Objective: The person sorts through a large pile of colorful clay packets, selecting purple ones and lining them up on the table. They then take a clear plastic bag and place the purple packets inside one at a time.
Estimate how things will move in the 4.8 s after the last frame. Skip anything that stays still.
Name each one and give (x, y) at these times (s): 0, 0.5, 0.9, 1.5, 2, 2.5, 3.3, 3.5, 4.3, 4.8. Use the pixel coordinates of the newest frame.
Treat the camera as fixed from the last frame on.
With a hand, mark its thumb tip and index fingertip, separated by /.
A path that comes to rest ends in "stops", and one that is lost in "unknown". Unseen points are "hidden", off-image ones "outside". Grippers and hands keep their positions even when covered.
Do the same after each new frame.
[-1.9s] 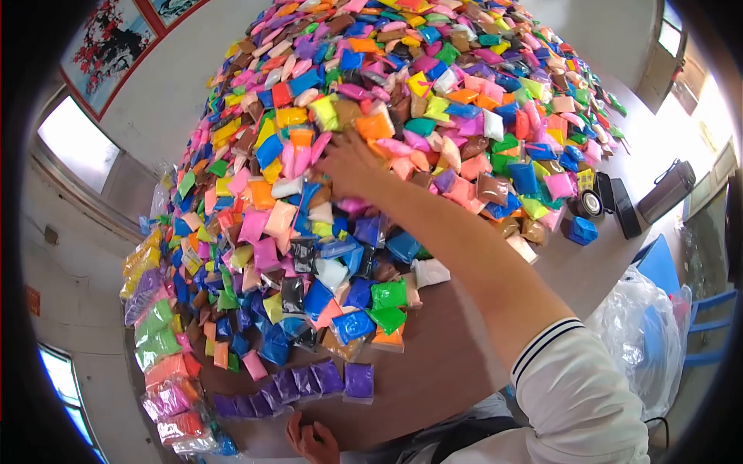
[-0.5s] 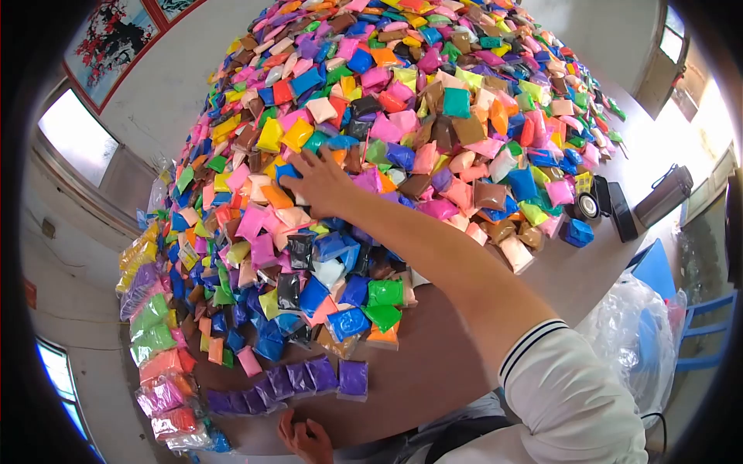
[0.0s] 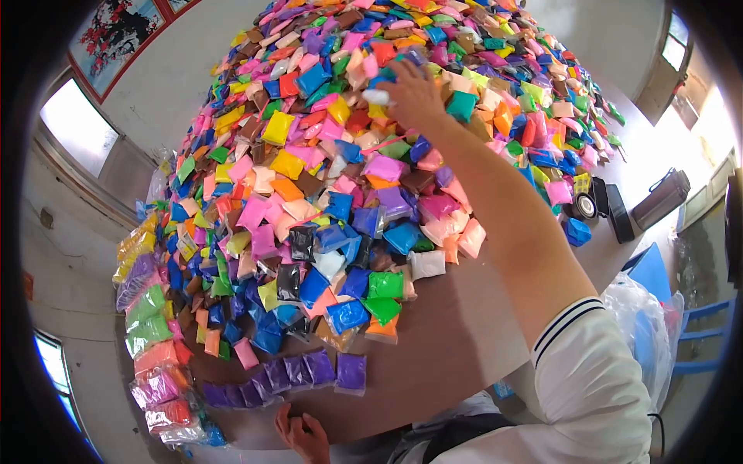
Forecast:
left hand: (305, 414)/(305, 420) (304, 416)/(304, 424) (304, 416)/(304, 424) (303, 416)/(303, 424) (304, 417)/(303, 424) (298, 418)/(295, 425) (265, 417)/(266, 424) stops
right hand: (389, 105)/(381, 86) (425, 124)/(421, 91) (334, 315)/(305, 293) (369, 160)/(362, 155) (432, 107)/(424, 93) (478, 88)/(473, 80) (265, 312)/(240, 291) (270, 298)/(249, 280) (341, 167)/(335, 151) (246, 233)/(237, 201)

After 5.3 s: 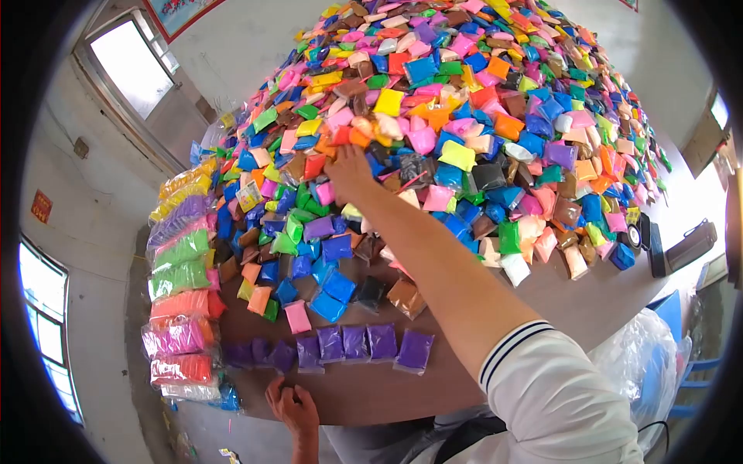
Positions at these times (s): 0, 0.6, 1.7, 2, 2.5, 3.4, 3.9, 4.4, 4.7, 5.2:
light purple clay packet: hidden hidden hidden hidden hidden (448, 196) (466, 198) stops
right hand: (341, 186)/(334, 168) (431, 159)/(419, 126) (523, 93)/(540, 70) (427, 105)/(428, 81) (418, 158)/(421, 153) (452, 180)/(445, 182) (466, 164)/(469, 146) (337, 202)/(324, 185) (324, 189)/(307, 171) (388, 127)/(387, 111)

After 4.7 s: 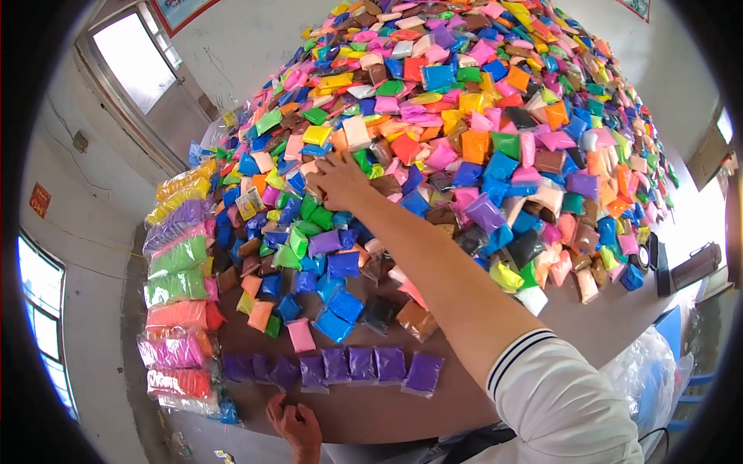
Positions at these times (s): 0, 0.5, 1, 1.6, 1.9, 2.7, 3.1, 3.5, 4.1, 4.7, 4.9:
purple clay packet: hidden hidden hidden hidden hidden (420, 56) (413, 78) (320, 142) (326, 168) (336, 127) (338, 129)
right hand: (330, 199)/(313, 179) (402, 136)/(401, 118) (406, 92)/(410, 91) (360, 98)/(363, 75) (367, 111)/(373, 99) (405, 57)/(401, 56) (368, 94)/(363, 82) (317, 151)/(322, 128) (317, 175)/(324, 159) (344, 123)/(333, 115) (342, 135)/(338, 118)

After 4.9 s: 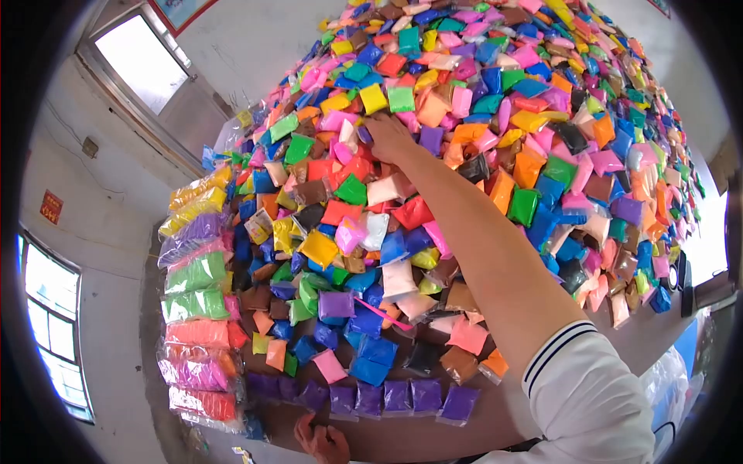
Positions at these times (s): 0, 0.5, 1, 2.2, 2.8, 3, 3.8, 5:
purple clay packet: hidden (457, 168) (516, 398) (507, 402) (507, 391) (501, 387) stops
purple clay packet: (365, 135) (485, 129) (524, 379) (516, 384) (521, 368) (530, 377) (563, 394) hidden
right hand: (369, 142)/(364, 123) (464, 140)/(449, 127) (507, 394)/(525, 379) (503, 410)/(518, 385) (510, 393)/(524, 366) (517, 402)/(523, 380) (556, 410)/(554, 402) (509, 424)/(537, 387)

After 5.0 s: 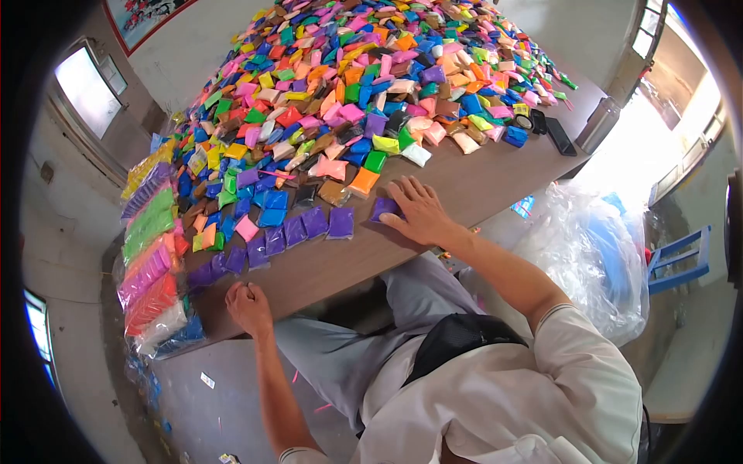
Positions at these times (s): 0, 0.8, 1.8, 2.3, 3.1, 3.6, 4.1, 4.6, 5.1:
right hand: (385, 220)/(395, 185) (367, 222)/(358, 195) (346, 237)/(343, 208) (322, 242)/(314, 215) (280, 255)/(276, 241) (246, 276)/(234, 263) (221, 289)/(214, 272) (359, 222)/(364, 189) (369, 212)/(380, 182)

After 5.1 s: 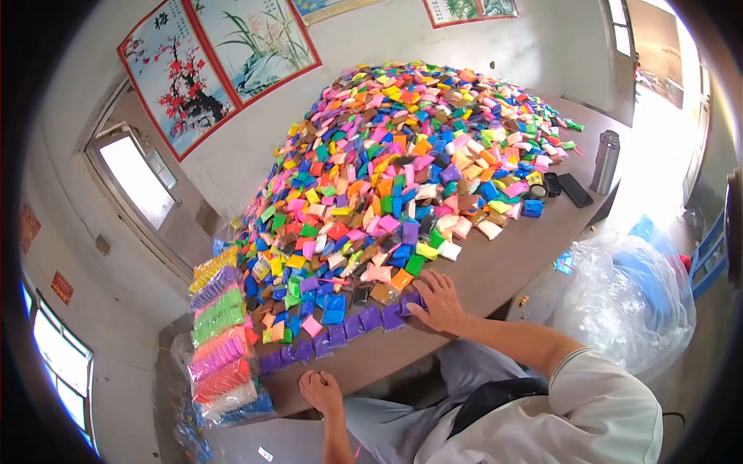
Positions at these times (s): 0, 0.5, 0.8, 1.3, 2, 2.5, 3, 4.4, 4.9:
left hand: (323, 374)/(320, 377) (323, 376)/(318, 377) (323, 376)/(318, 377) (323, 377)/(319, 379) (322, 376)/(318, 377) (321, 377)/(318, 379) (367, 364)/(364, 371) (393, 328)/(388, 333) (391, 326)/(388, 330)
right hand: (411, 307)/(417, 281) (421, 290)/(429, 273) (420, 291)/(430, 274) (420, 292)/(432, 274) (426, 287)/(433, 274) (449, 269)/(444, 273) (450, 268)/(446, 273) (354, 155)/(362, 156) (355, 154)/(362, 156)

